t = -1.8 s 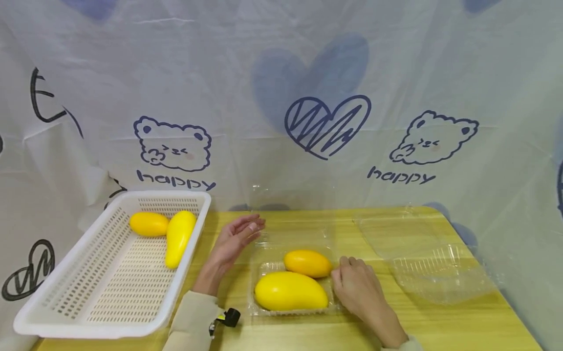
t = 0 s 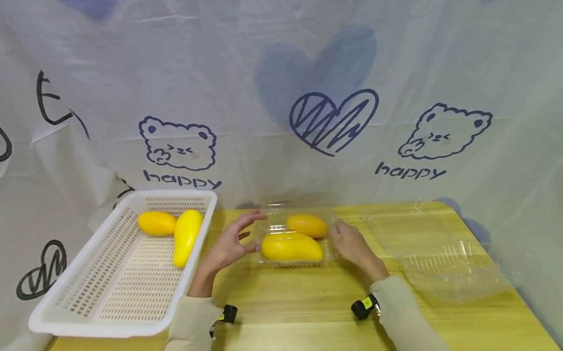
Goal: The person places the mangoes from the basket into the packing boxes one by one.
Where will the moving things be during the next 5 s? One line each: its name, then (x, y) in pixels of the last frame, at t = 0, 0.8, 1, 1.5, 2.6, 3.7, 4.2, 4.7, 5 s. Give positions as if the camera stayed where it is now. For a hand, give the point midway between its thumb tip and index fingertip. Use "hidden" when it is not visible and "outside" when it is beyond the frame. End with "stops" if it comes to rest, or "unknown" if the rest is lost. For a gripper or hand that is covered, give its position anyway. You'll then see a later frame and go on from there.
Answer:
left hand: (263, 228) (264, 236) (262, 237) (262, 239) (323, 266) (326, 252) (332, 252) stops
right hand: (326, 226) (335, 238) (336, 238) (334, 247) stops

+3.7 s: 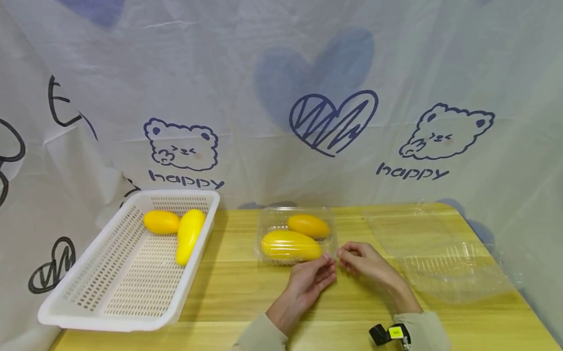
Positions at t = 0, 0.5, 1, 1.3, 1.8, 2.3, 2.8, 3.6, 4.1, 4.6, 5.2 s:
left hand: (326, 251) (332, 252) (334, 251) (334, 251) (331, 253) (333, 272) (286, 236) (257, 236) (258, 240) stops
right hand: (332, 250) (336, 250) (335, 250) (336, 250) (336, 250) (334, 249) (334, 249) (335, 247) (338, 244) (320, 252) (279, 267)

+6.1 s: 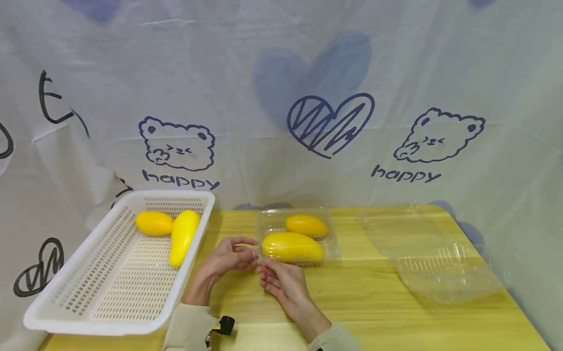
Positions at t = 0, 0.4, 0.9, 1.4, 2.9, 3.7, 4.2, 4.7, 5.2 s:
clear plastic clamshell box with two mangoes: (296, 237) (297, 237) (297, 237) (297, 237) (299, 237) (298, 236) (296, 233) (301, 229) (307, 221)
open clear plastic clamshell box: (431, 255) (431, 255) (431, 255) (431, 255) (431, 255) (431, 255) (434, 262) (437, 269) (435, 268)
left hand: (256, 245) (258, 245) (258, 245) (257, 245) (258, 250) (257, 246) (258, 245) (265, 239) (271, 231)
right hand: (262, 256) (262, 256) (261, 256) (261, 256) (399, 217) (462, 231) unknown

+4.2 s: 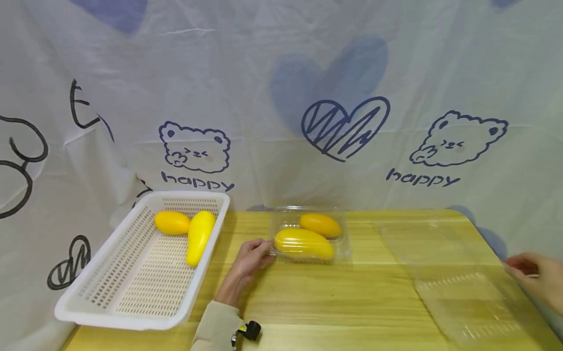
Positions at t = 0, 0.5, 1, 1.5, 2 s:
clear plastic clamshell box with two mangoes: (309, 235) (315, 231) (321, 223) (322, 222) (327, 222)
open clear plastic clamshell box: (452, 270) (455, 276) (453, 276) (451, 281) (447, 289)
left hand: (271, 246) (277, 240) (283, 233) (284, 233) (290, 231)

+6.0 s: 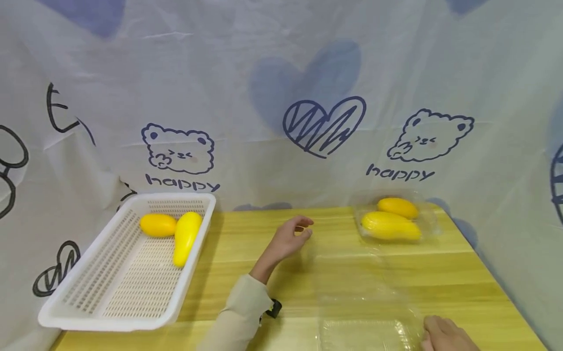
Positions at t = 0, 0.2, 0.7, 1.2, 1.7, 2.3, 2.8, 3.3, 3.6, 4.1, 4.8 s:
open clear plastic clamshell box: hidden (349, 302) (327, 287) (313, 272) (308, 263) (307, 258) stops
large yellow mango: (186, 237) (186, 237) (186, 237) (186, 237) (186, 237) (188, 236) (187, 237) (184, 231) (180, 219) (195, 200) (220, 211)
left hand: (310, 224) (299, 220) (247, 190) (200, 188) (192, 205) (194, 221) (197, 223) (193, 215) (188, 202) (200, 181) (224, 190)

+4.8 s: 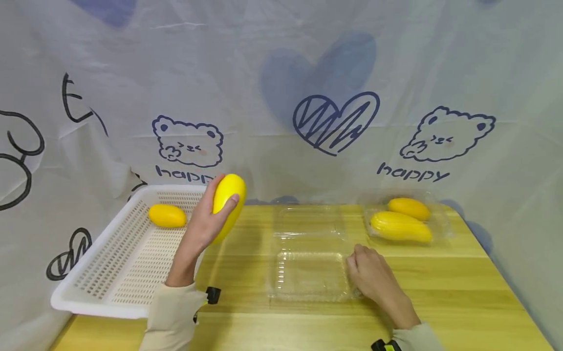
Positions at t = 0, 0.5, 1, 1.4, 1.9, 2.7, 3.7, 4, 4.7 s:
large yellow mango: (227, 206) (239, 219) (243, 222) (245, 220) (250, 221) (269, 224) (286, 232) (293, 241) (308, 264)
left hand: (232, 184) (242, 197) (241, 200) (239, 196) (242, 195) (258, 204) (284, 225) (291, 233) (305, 254)

